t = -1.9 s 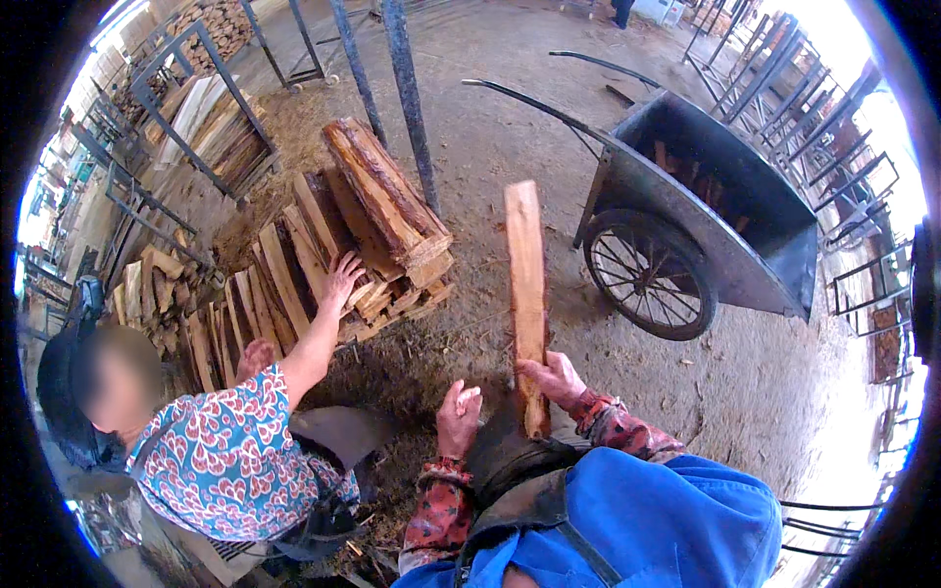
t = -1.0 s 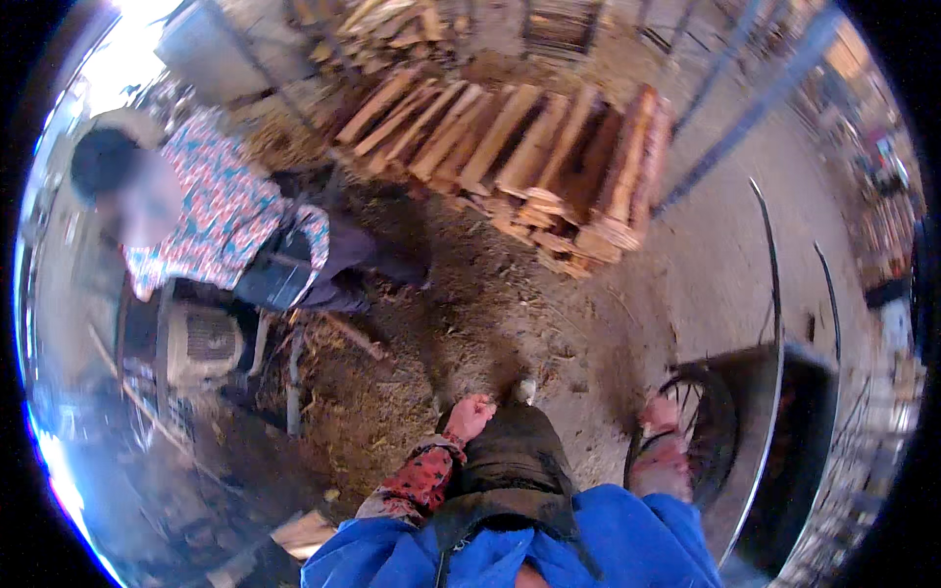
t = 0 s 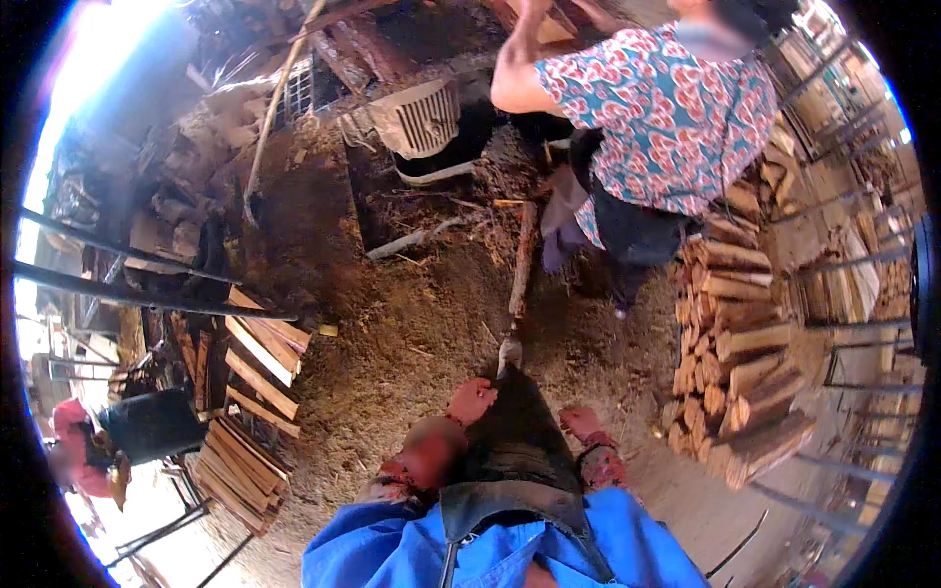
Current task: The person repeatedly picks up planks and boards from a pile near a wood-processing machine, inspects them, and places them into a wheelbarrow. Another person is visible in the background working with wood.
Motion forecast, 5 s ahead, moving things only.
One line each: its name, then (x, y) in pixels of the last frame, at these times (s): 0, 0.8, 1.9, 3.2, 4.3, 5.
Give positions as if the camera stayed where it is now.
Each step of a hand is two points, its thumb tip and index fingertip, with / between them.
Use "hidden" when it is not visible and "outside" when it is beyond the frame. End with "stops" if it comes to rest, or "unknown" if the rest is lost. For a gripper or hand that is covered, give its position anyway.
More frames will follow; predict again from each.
narrow reddish bark strip: hidden (365, 1) (365, 1) (368, 6) (348, 44) (349, 43)
left hand: (494, 392)/(488, 387) (429, 308)/(427, 307) (333, 110)/(331, 113) (316, 46)/(319, 34) (347, 83)/(342, 92) (354, 68)/(349, 78)
right hand: (559, 413)/(559, 416) (504, 312)/(512, 313) (438, 96)/(451, 94) (408, 83)/(428, 79) (401, 72)/(416, 62) (419, 35)/(427, 21)

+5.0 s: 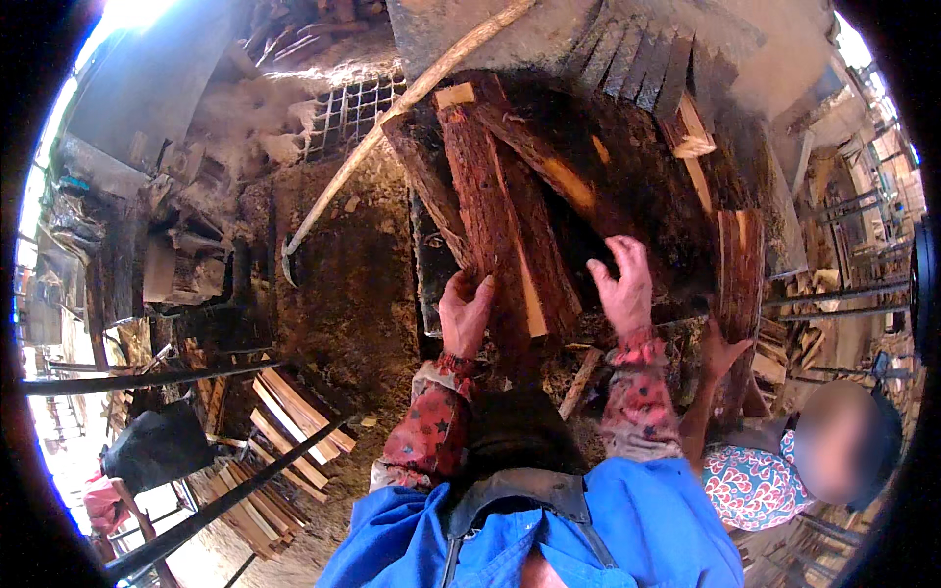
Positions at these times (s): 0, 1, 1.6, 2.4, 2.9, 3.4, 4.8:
narrow reddish bark strip: (485, 220) (482, 210) (481, 244) (481, 244) (481, 244) (481, 244) hidden
dark bark slab with orange patch: (559, 173) (520, 179) (505, 237) (518, 227) stops
reddish-brown bark slab: hidden hidden hidden (589, 195) (558, 186) (568, 230) (482, 229)
left hand: (490, 279)/(472, 268) (482, 236)/(464, 221) (464, 279)/(448, 265) (469, 255)/(447, 235) (475, 257)/(450, 238) (478, 259)/(452, 238) (474, 249)/(449, 234)
right hand: (593, 265)/(610, 241) (505, 236)/(546, 194) (489, 310)/(531, 269) (502, 307)/(530, 273) (557, 256)/(591, 214) (561, 297)/(593, 256) (600, 226)/(604, 216)

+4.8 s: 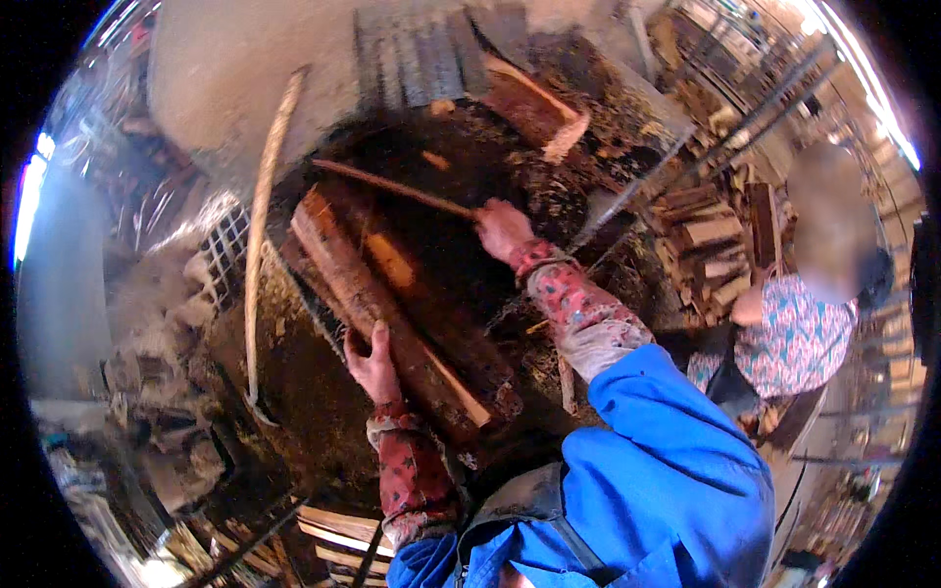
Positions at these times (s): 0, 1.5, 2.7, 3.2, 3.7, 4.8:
thin bark-covered slat: (400, 190) (400, 277) (388, 267) stops
short pale wood scrap: hidden (443, 141) (483, 153) (404, 297) (428, 337) (433, 336)
right hand: (480, 226)/(478, 215) (446, 342)/(449, 313) (467, 185)/(464, 175) (453, 317)/(439, 303) (444, 339)/(429, 322) (446, 345)/(434, 318)

